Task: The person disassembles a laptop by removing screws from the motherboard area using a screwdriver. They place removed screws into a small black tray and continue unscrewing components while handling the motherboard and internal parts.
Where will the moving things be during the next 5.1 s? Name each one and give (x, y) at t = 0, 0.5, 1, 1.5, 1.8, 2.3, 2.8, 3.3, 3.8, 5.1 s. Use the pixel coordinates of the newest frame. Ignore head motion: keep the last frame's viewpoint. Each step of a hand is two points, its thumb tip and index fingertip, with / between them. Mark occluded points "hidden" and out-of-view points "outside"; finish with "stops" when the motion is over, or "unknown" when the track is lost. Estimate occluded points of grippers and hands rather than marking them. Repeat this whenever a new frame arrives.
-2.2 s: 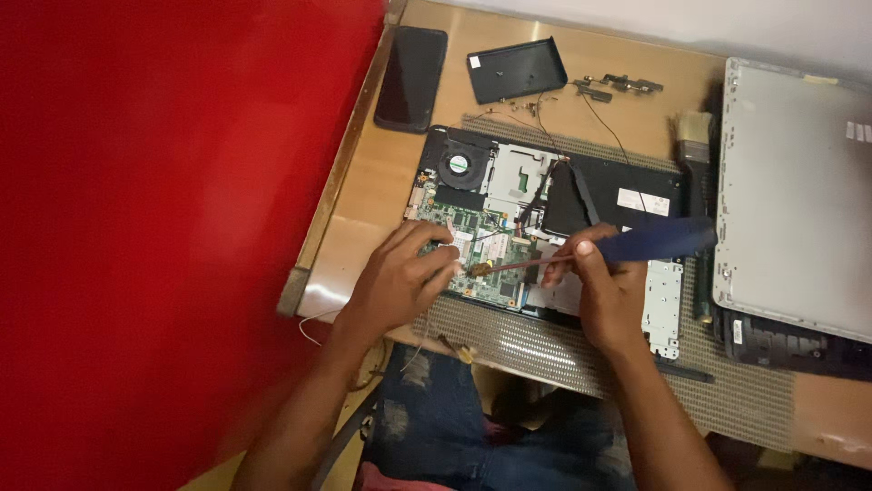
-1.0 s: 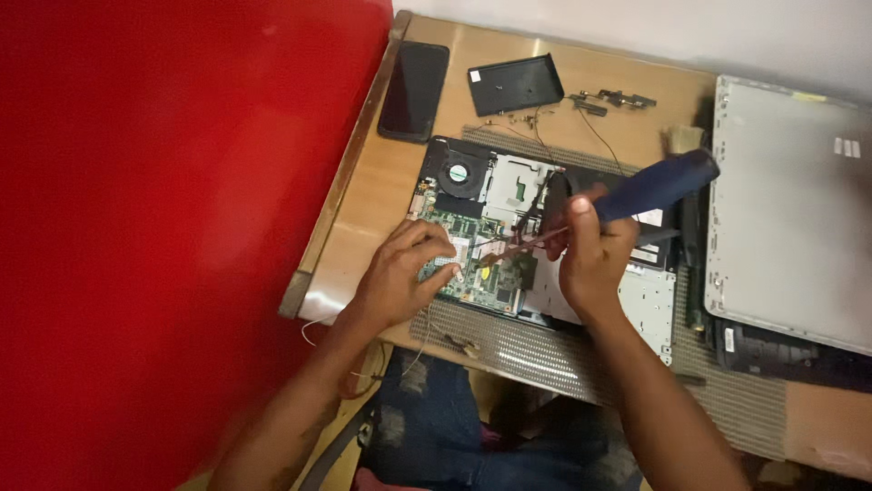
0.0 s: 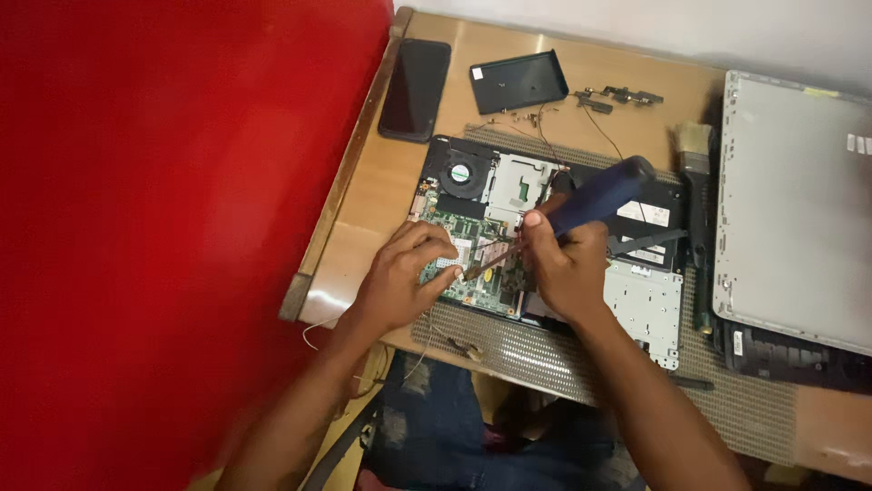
blue-handled screwdriver: (576, 210) (560, 229) (468, 250) (490, 221) (503, 221) (468, 225) (484, 217) (480, 223) (484, 225) (488, 226)
right hand: (534, 211)/(523, 236) (518, 229)/(512, 242) (437, 270)/(443, 255) (462, 247)/(448, 213) (465, 238)/(459, 236) (471, 251)/(439, 223) (452, 244)/(497, 184) (485, 231)/(505, 184) (484, 226)/(509, 198) (492, 231)/(517, 204)

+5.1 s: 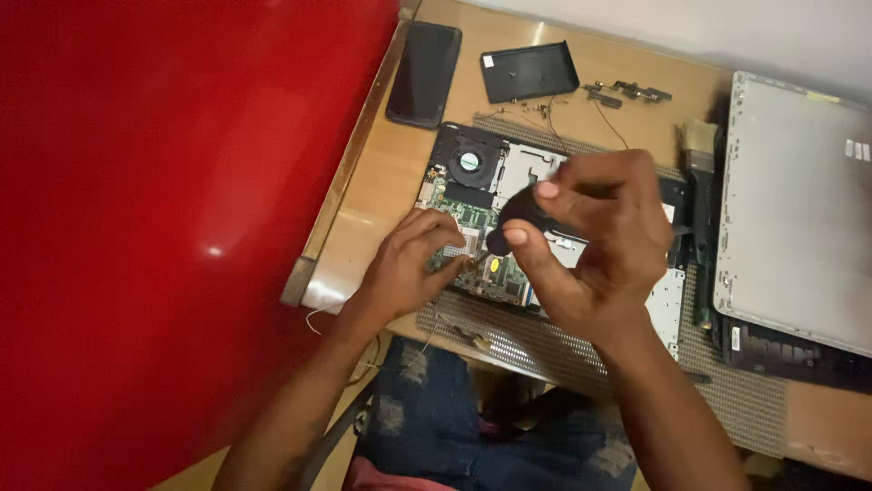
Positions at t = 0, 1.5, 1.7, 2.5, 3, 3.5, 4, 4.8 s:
blue-handled screwdriver: (514, 215) (524, 218) (529, 216) (516, 223) (516, 215) (508, 225) (524, 217) (501, 231)
right hand: (517, 220)/(545, 194) (566, 219)/(570, 174) (509, 219)/(582, 186) (554, 209)/(558, 185) (504, 217)/(554, 179) (545, 213)/(546, 184) (520, 217)/(575, 179) (536, 223)/(550, 199)

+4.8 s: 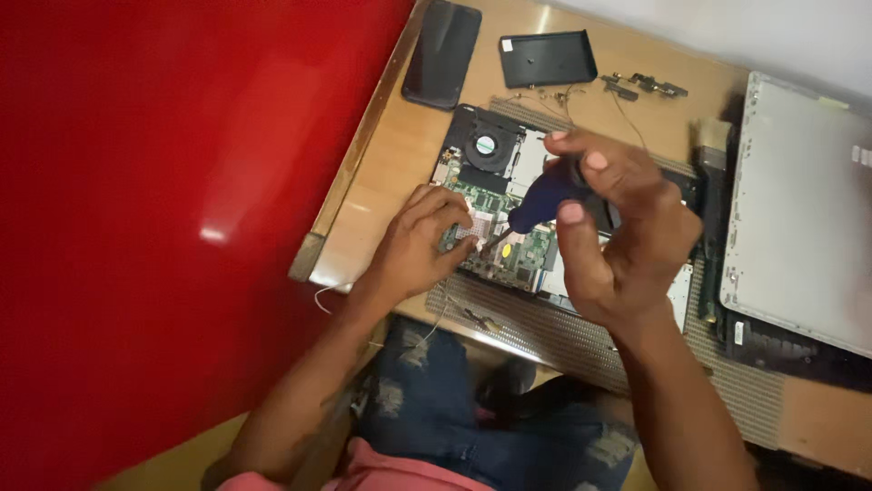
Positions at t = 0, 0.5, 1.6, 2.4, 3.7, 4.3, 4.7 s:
blue-handled screwdriver: (535, 205) (535, 206) (764, 203) (679, 60) (699, 79) (690, 83) (692, 84)
left hand: (472, 234)/(468, 231) (472, 236)/(467, 230) (470, 233)/(472, 221) (466, 231)/(468, 221) (455, 228)/(464, 226) stops
right hand: (572, 197)/(591, 173) (555, 192)/(578, 166) (734, 190)/(736, 176) (653, 39)/(651, 48) (672, 66)/(676, 68) (660, 68)/(674, 70) (665, 70)/(673, 70)

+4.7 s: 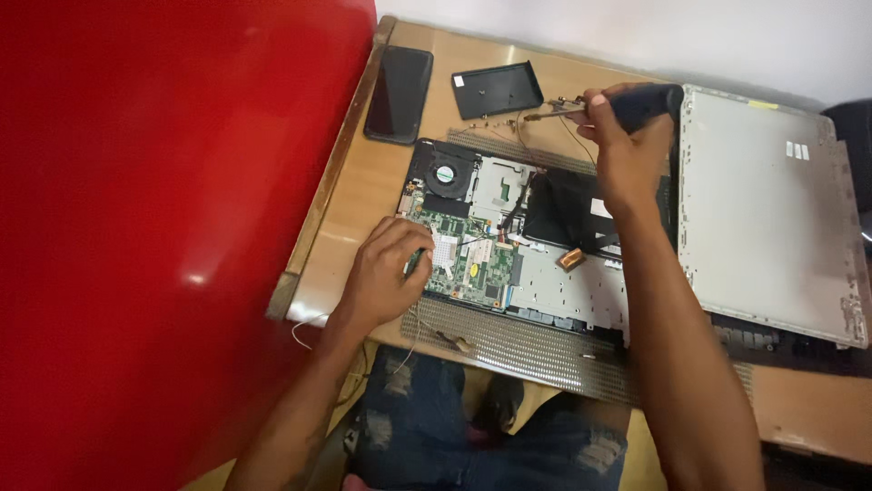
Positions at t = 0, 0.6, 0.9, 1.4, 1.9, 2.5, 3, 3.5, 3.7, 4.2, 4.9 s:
blue-handled screwdriver: (620, 106) (686, 132) (695, 166) (676, 201) (661, 202) (682, 201) (674, 203) (676, 205) (672, 204) (703, 148) (618, 130)
left hand: (423, 253)/(429, 253) (395, 244)/(415, 240) (403, 246)/(418, 244) (468, 244)/(470, 218) (518, 213)/(512, 195) (488, 159)/(491, 141) (505, 119)/(508, 122) (494, 108)/(507, 103) (464, 123)/(470, 113) (394, 148)/(397, 143) (404, 156)/(407, 155)
right hand: (595, 96)/(602, 95) (659, 112)/(665, 114) (705, 149)/(697, 154) (695, 177)/(665, 184) (680, 181)/(655, 190) (705, 182)/(685, 193) (693, 184)/(682, 199) (694, 184)/(679, 198) (691, 182)/(680, 193) (680, 122)/(688, 129) (589, 118)/(617, 116)

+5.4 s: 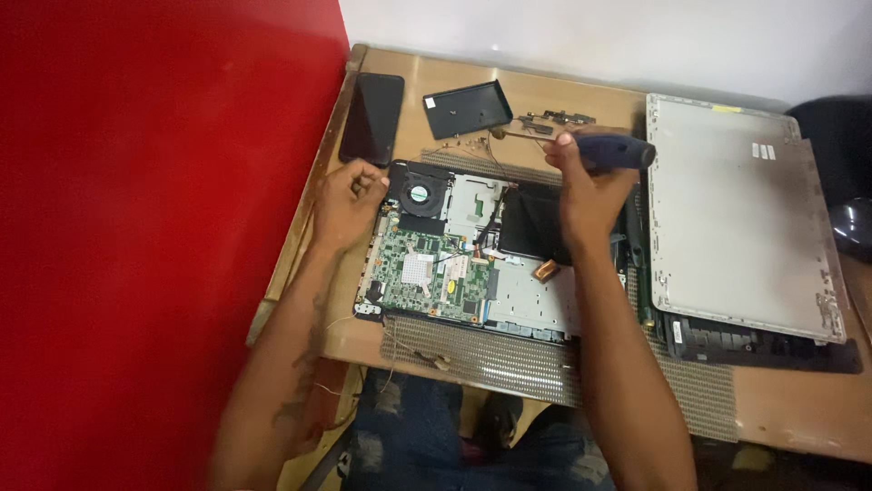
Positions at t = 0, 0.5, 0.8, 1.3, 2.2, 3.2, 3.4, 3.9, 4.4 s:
blue-handled screwdriver: (586, 147) (588, 150) (579, 150) (566, 153) (604, 154) (587, 154) (591, 155) stops
left hand: (383, 183)/(383, 181) (384, 181)/(383, 182) (385, 183)/(384, 182) (386, 181)/(384, 184) (480, 185)/(482, 166) (472, 178)/(470, 179) (475, 178)/(472, 183) (482, 180)/(469, 184) (485, 188)/(478, 192)
right hand: (559, 132)/(571, 134) (563, 136)/(573, 141) (556, 136)/(570, 135) (540, 142)/(553, 135) (627, 125)/(599, 145) (603, 122)/(577, 150) stops

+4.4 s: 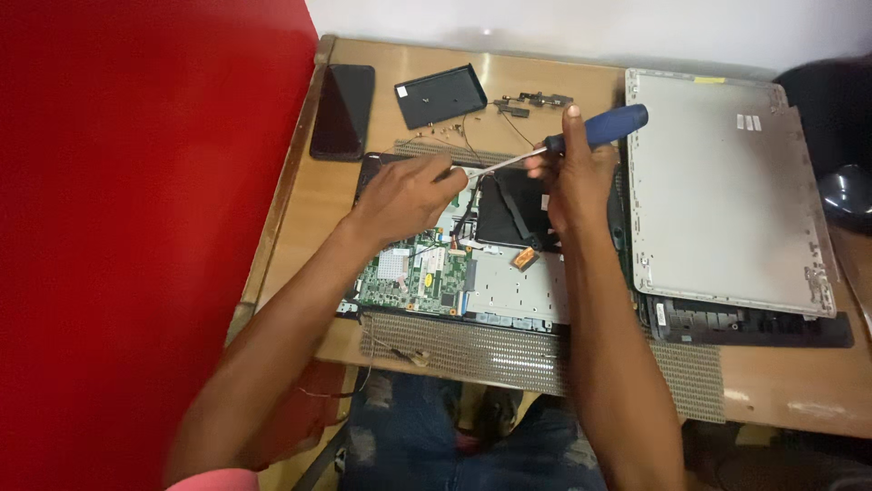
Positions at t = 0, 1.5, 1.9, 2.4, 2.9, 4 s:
blue-handled screwdriver: (565, 139) (592, 135) (603, 137) (618, 133) stops
left hand: (457, 179)/(450, 184) (371, 155)/(372, 164) (399, 165)/(403, 153) (440, 137)/(448, 137) (441, 141)/(453, 137) (440, 141)/(457, 139)
right hand: (573, 103)/(552, 137) (614, 109)/(579, 130) (636, 105)/(598, 134) (654, 103)/(613, 130) stops

